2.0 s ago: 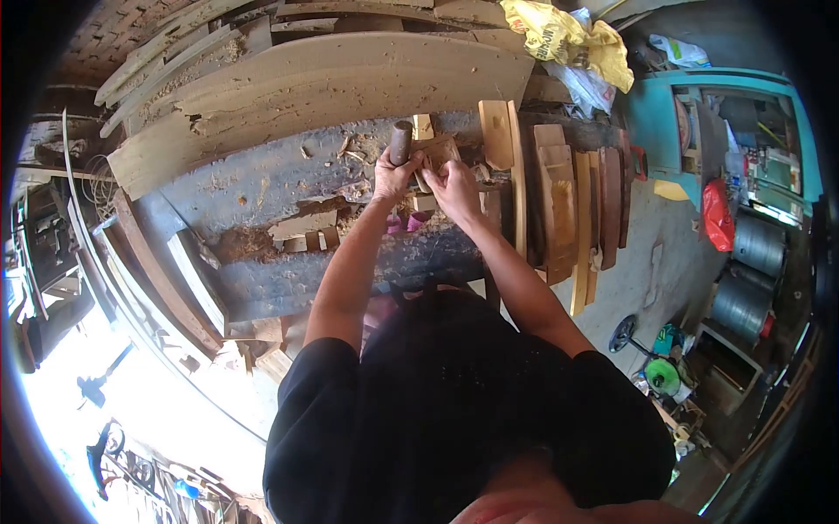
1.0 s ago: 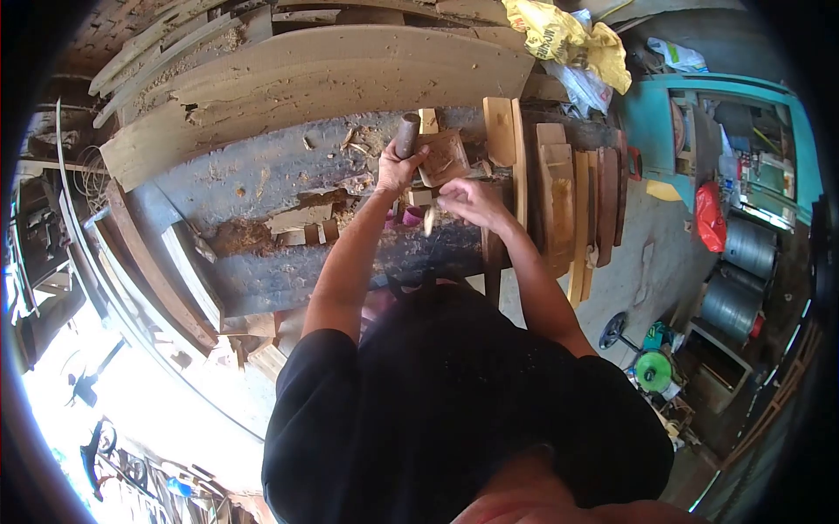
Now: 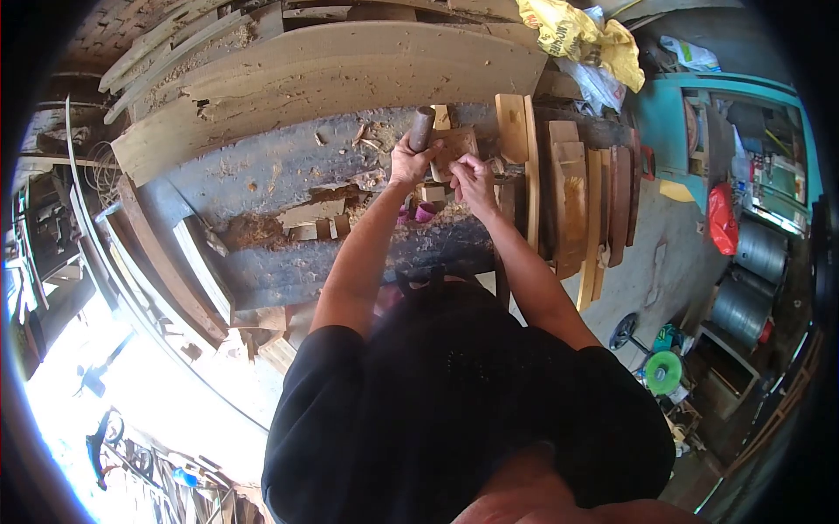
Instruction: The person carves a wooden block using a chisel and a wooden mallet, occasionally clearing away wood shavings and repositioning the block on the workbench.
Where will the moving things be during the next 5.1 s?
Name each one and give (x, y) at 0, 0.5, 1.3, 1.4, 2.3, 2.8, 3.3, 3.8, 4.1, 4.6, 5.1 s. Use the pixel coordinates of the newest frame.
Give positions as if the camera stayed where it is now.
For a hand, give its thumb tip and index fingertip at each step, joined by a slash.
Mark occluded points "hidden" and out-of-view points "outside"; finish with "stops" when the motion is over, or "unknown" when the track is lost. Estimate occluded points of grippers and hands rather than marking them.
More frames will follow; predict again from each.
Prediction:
chisel with dark wooden handle: (418, 135) (421, 134) (419, 134) (419, 133) (419, 137) (522, 255) (525, 225) (509, 239) (504, 243) (521, 264) (469, 318)
club-shaped wooden mallet: (505, 216) (505, 216) (505, 216) (505, 216) (536, 235) (512, 276) (539, 285) (594, 297) (606, 367) (549, 306) (514, 230)
left hand: (441, 143)/(432, 138) (443, 143)/(432, 138) (443, 141)/(435, 137) (443, 140)/(435, 136) (441, 143)/(429, 140) (534, 261)/(534, 249) (544, 230)/(537, 217) (524, 235)/(520, 223) (520, 236)/(516, 228) (527, 258)/(532, 257) (471, 312)/(476, 310)
right hand: (451, 165)/(454, 175) (460, 155)/(460, 165) (448, 161)/(456, 163) (447, 162)/(456, 166) (495, 226)/(504, 215) (490, 252)/(499, 240) (517, 284)/(532, 274) (560, 300)/(582, 279) (545, 325)/(556, 318) (530, 310)/(543, 293) (508, 264)/(522, 244)

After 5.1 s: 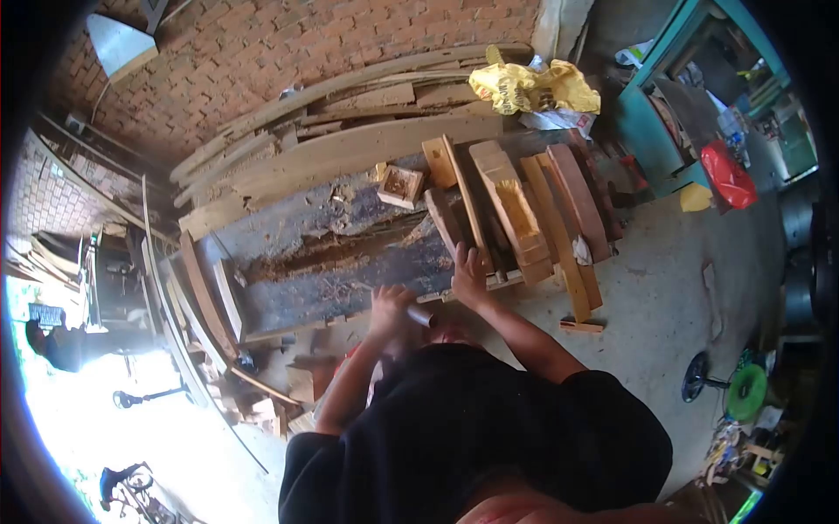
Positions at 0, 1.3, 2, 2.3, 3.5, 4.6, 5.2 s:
chisel with dark wooden handle: (409, 310) (477, 285) hidden hidden (630, 311) (633, 297) (621, 306)
club-shaped wooden mallet: (450, 234) (430, 231) stops
left hand: (411, 305)/(413, 300) (486, 278)/(495, 266) (577, 230)/(585, 222) (597, 239)/(607, 232) (556, 325)/(575, 315) (559, 304)/(568, 288) (561, 309)/(568, 291)
right hand: (458, 271)/(462, 246) (353, 433)/(352, 412) (667, 503)/(657, 499) (673, 480)/(665, 472) (616, 483)/(612, 440) (696, 495)/(705, 448) (662, 514)/(647, 480)

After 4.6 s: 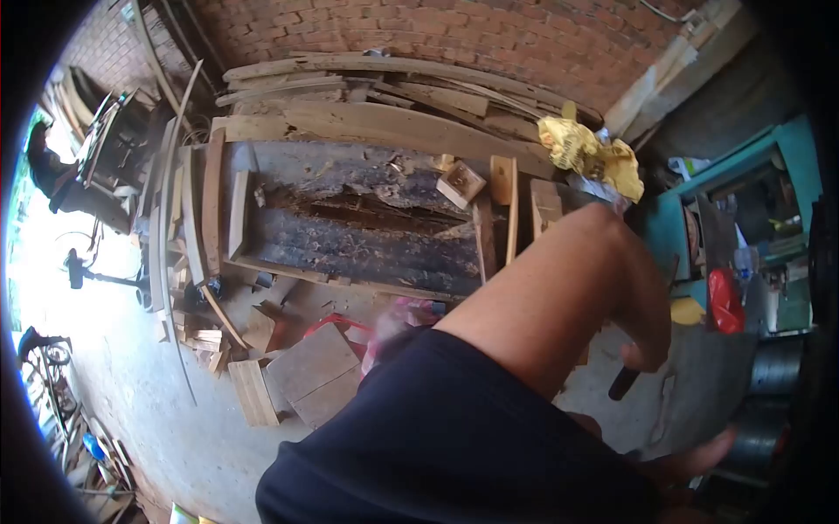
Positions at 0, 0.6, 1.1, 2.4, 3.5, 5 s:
chisel with dark wooden handle: (638, 356) (623, 362) (609, 359) (465, 231) (367, 257) (435, 260)
square hollowed wooden block: (460, 183) (460, 183) (460, 183) (460, 183) (439, 198) (449, 181)
left hand: (576, 341)/(585, 331) (575, 346)/(583, 334) (577, 353)/(584, 339) (467, 247)/(472, 233) (373, 266)/(369, 250) (439, 267)/(446, 255)
right hand: (696, 498)/(717, 447) (675, 508)/(691, 456) (622, 487)/(528, 475) (455, 283)/(456, 284) (456, 209)/(442, 179) (479, 275)/(498, 260)

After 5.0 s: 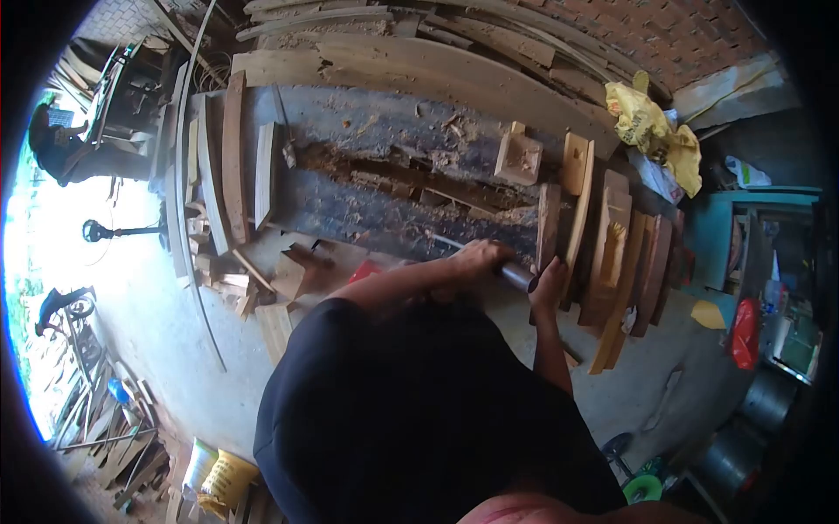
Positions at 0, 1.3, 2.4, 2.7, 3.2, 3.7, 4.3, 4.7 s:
chisel with dark wooden handle: (498, 266) (574, 227) (563, 203) (555, 210) (547, 223) (552, 224) (548, 206) (550, 191)
club-shaped wooden mallet: (545, 245) (529, 343) (646, 393) (565, 269) (582, 289) (595, 316) (607, 297) (643, 323)
left hand: (501, 276)/(511, 263) (576, 242)/(593, 233) (572, 215)/(573, 200) (563, 222)/(567, 209) (553, 235)/(560, 221) (561, 234)/(567, 221) (557, 218)/(560, 204) (554, 199)/(560, 186)
right hand: (534, 268)/(557, 256) (501, 366)/(512, 366) (567, 358)/(604, 361) (523, 299)/(549, 299) (533, 307)/(556, 310) (545, 328)/(571, 329) (551, 321)/(579, 323) (570, 325)/(617, 320)

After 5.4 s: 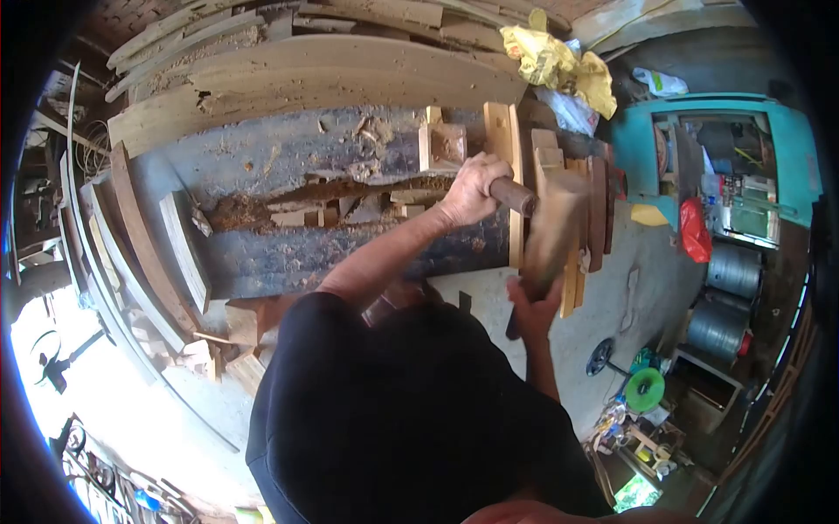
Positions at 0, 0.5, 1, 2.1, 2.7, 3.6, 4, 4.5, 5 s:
chisel with dark wooden handle: (497, 187) (487, 212) (499, 201) (499, 203) (518, 210) (425, 163) (425, 147) (425, 133) (449, 118)
club-shaped wooden mallet: (548, 249) (609, 315) (595, 300) (552, 281) (577, 261) (542, 253) (520, 259) (492, 275) (489, 279)
left hand: (501, 190)/(507, 178) (489, 218)/(501, 201) (495, 207)/(510, 195) (505, 211)/(512, 195) (520, 222)/(535, 207) (441, 168)/(417, 159) (441, 157)/(419, 147) (441, 148)/(432, 135) (444, 122)/(452, 111)
right hand: (508, 277)/(532, 266) (541, 297)/(560, 284) (537, 301)/(569, 289) (509, 298)/(531, 282) (549, 288)/(571, 270) (534, 275)/(541, 257) (508, 285)/(520, 270) (480, 301)/(495, 290) (474, 305)/(494, 293)

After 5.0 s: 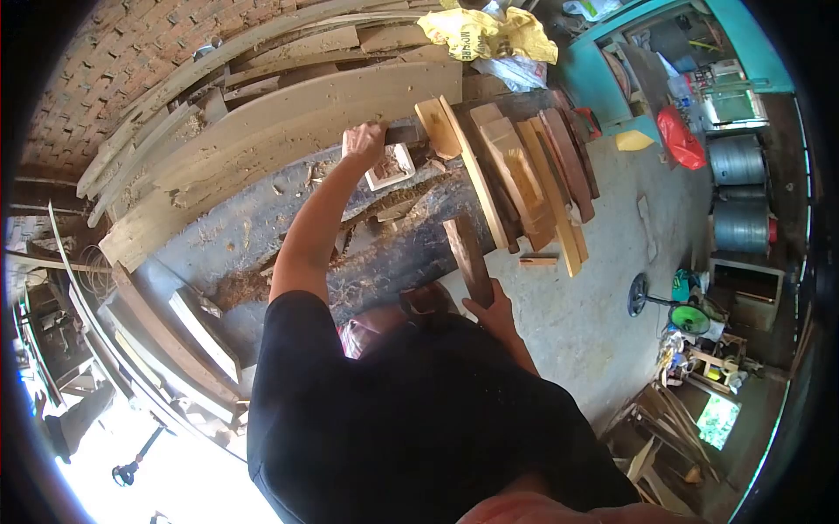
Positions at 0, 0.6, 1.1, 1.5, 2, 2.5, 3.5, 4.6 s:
chisel with dark wooden handle: (383, 136) (459, 191) (447, 187) (445, 167) (432, 153) (441, 167) (440, 195) (438, 194)
club-shaped wooden mallet: (472, 271) (487, 265) (487, 267) (497, 265) (586, 215) (621, 270) (538, 231) (603, 290)
left hand: (379, 141)/(383, 128) (470, 197)/(470, 182) (455, 191)/(454, 176) (457, 172)/(449, 158) (451, 154)/(439, 148) (452, 171)/(446, 163) (452, 197)/(447, 183) (455, 199)/(447, 185)
right hand: (465, 301)/(482, 282) (477, 294)/(492, 276) (479, 296)/(493, 278) (486, 292)/(501, 274) (544, 255)/(568, 236) (539, 252)/(562, 235) (499, 265)/(516, 251) (521, 290)/(539, 272)

